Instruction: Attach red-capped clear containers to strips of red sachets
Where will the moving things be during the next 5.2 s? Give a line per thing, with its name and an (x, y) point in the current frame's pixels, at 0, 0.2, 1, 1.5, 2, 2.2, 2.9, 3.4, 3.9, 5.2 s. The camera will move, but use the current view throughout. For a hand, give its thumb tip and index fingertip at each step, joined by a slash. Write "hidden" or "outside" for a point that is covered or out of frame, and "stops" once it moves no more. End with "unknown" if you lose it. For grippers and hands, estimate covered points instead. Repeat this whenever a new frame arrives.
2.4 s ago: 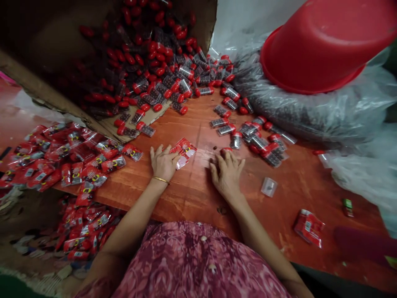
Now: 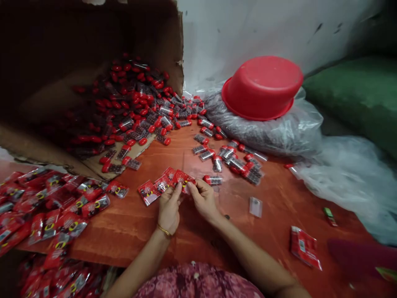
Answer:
red-capped clear container: (213, 180) (213, 180) (213, 180) (212, 180) (210, 194) (206, 206) (198, 211) (201, 207) (189, 205) hidden
red-capped clear container: (217, 163) (217, 163) (217, 163) (217, 163) (217, 163) (217, 163) (217, 163) (217, 163) (217, 163) (205, 180)
red printed sachet: (184, 181) (179, 182) (179, 188) (179, 192) (180, 188) (181, 189) (186, 192) (190, 193) (183, 192) (90, 218)
left hand: (185, 183)/(185, 186) (178, 179)/(179, 182) (180, 186)/(180, 189) (176, 189)/(174, 192) (177, 186)/(176, 188) (179, 187)/(178, 189) (190, 199)/(187, 191) (197, 203)/(191, 199) (193, 197)/(191, 198) (169, 184)/(171, 183)
right hand: (188, 182)/(191, 194) (182, 181)/(185, 193) (181, 188)/(183, 192) (214, 184)/(216, 175) (211, 203)/(210, 192) (215, 207)/(212, 223) (205, 207)/(208, 228) (209, 204)/(203, 218) (196, 204)/(191, 208) (204, 189)/(204, 177)

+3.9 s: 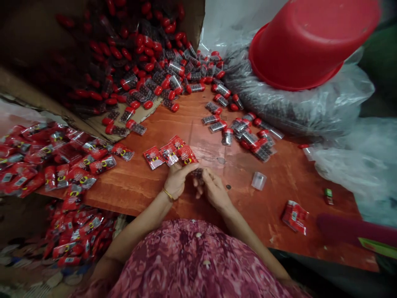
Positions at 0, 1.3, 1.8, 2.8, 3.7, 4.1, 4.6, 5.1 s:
red-capped clear container: (227, 137) (212, 151) (214, 151) (214, 151) (204, 173) (203, 168) (193, 165) hidden
red printed sachet: (189, 159) (96, 174) stops
red printed sachet: hidden (174, 154) (175, 153) (184, 156) (190, 159) (191, 155) (185, 154) (135, 154)
left hand: (201, 163)/(197, 165) (174, 152)/(176, 151) (175, 150)/(175, 150) (190, 157)/(185, 162) (196, 159)/(193, 161) (201, 162)/(196, 160) (199, 160)/(199, 156) (146, 148)/(153, 150)
right hand: (203, 171)/(196, 175) (210, 159)/(211, 148) (194, 160)/(191, 156) (197, 156)/(192, 164) (212, 174)/(203, 173) (210, 167)/(202, 163) (201, 164)/(198, 167) (222, 143)/(229, 140)

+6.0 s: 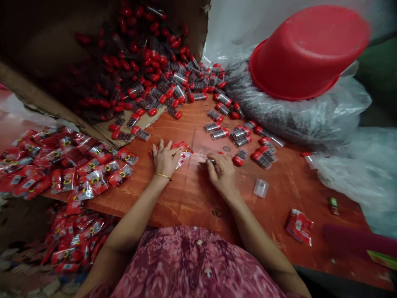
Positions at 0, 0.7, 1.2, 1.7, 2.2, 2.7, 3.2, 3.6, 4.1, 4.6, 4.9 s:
red-capped clear container: (214, 163) (220, 157) (219, 161) (221, 170) (212, 178) (207, 170) (203, 170) (192, 169) hidden hidden hidden
red-capped clear container: (239, 158) (239, 158) (239, 158) (239, 158) (239, 158) (239, 158) (239, 158) (239, 158) (239, 158) (214, 163) (212, 162)
red printed sachet: (181, 156) (190, 159) (192, 158) (189, 160) (193, 166) (193, 163) (190, 165) (181, 165) (126, 168) hidden hidden
left hand: (181, 151)/(182, 149) (196, 159)/(193, 162) (195, 157)/(189, 162) (193, 159)/(190, 166) (197, 164)/(195, 169) (206, 170)/(202, 168) (203, 167)/(199, 169) (195, 168)/(194, 169) (129, 162)/(135, 163) (177, 155)/(175, 149) (178, 156)/(176, 152)
right hand: (208, 161)/(205, 159) (200, 159)/(199, 170) (215, 167)/(216, 163) (223, 175)/(221, 171) (215, 179)/(212, 177) (210, 173)/(208, 170) (202, 173)/(201, 172) (194, 175)/(197, 172) (204, 159)/(206, 152) (207, 165)/(215, 155) (209, 165)/(213, 157)

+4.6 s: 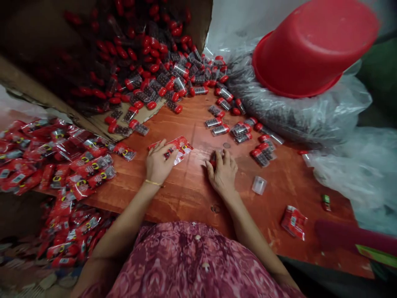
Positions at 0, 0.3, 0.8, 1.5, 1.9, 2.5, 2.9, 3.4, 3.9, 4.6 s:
red-capped clear container: (214, 160) (212, 159) (217, 158) (217, 158) (211, 166) (212, 184) (211, 181) (207, 174) (198, 168) hidden
red printed sachet: (174, 153) (175, 155) (186, 150) (186, 161) (190, 159) (197, 166) (198, 167) (194, 159) (186, 155) (89, 162)
left hand: (177, 151)/(174, 145) (178, 152)/(175, 148) (187, 153)/(188, 145) (190, 161)/(183, 164) (190, 155)/(186, 159) (198, 162)/(195, 168) (199, 165)/(197, 169) (204, 166)/(200, 163) (200, 162)/(195, 162) (64, 169)/(89, 160)
right hand: (207, 162)/(215, 152) (209, 162)/(212, 154) (195, 152)/(189, 155) (198, 163)/(190, 169) (215, 163)/(208, 160) (210, 187)/(209, 190) (210, 181)/(208, 186) (206, 174)/(200, 173) (204, 172)/(202, 168) (238, 149)/(250, 142)

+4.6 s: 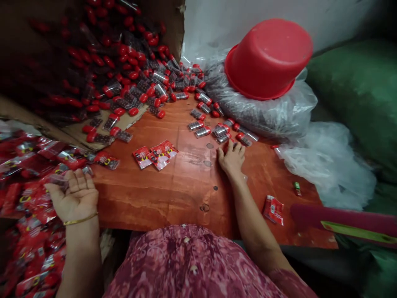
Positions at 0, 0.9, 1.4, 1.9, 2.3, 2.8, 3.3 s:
red-capped clear container: hidden (200, 152) (206, 153) (206, 153) (205, 153) (201, 177) (195, 171)
red printed sachet: hidden (164, 157) (169, 152) (178, 157) (179, 159) (183, 164) (179, 160)
left hand: (33, 187)/(64, 174) (162, 154)/(164, 154) (171, 154)/(174, 148) (178, 157)/(174, 160) (179, 157)/(175, 161) (182, 163)/(181, 164) (192, 169)/(187, 165)
right hand: (220, 148)/(230, 141) (195, 153)/(199, 145) (175, 153)/(173, 160) (184, 159)/(182, 168) (208, 160)/(206, 154) (207, 178)/(203, 181) (197, 171)/(194, 173)

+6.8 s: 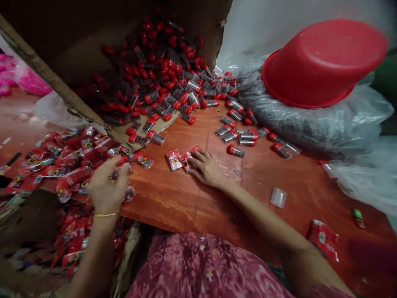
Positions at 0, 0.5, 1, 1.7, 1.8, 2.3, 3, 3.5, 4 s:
red-capped clear container: (236, 151) (236, 151) (236, 151) (236, 151) (236, 151) (237, 156) (235, 180) (228, 176) (220, 174)
red printed sachet: (189, 161) (198, 160) (202, 157) (209, 159) (210, 161) (211, 162) (216, 169) (215, 163) (206, 164)
left hand: (129, 164)/(122, 157) (200, 164)/(199, 160) (200, 158)/(201, 156) (215, 160)/(207, 164) (211, 158)/(204, 163) (213, 160)/(206, 165) (217, 167)/(215, 169) (225, 173)/(216, 168) (218, 165)/(215, 168)
right hand: (188, 170)/(187, 160) (215, 167)/(212, 163) (210, 162)/(207, 164) (217, 162)/(213, 169) (225, 157)/(221, 157) (236, 160)/(238, 159) (234, 184)/(230, 182) (227, 178)/(224, 175) (223, 178)/(218, 174)

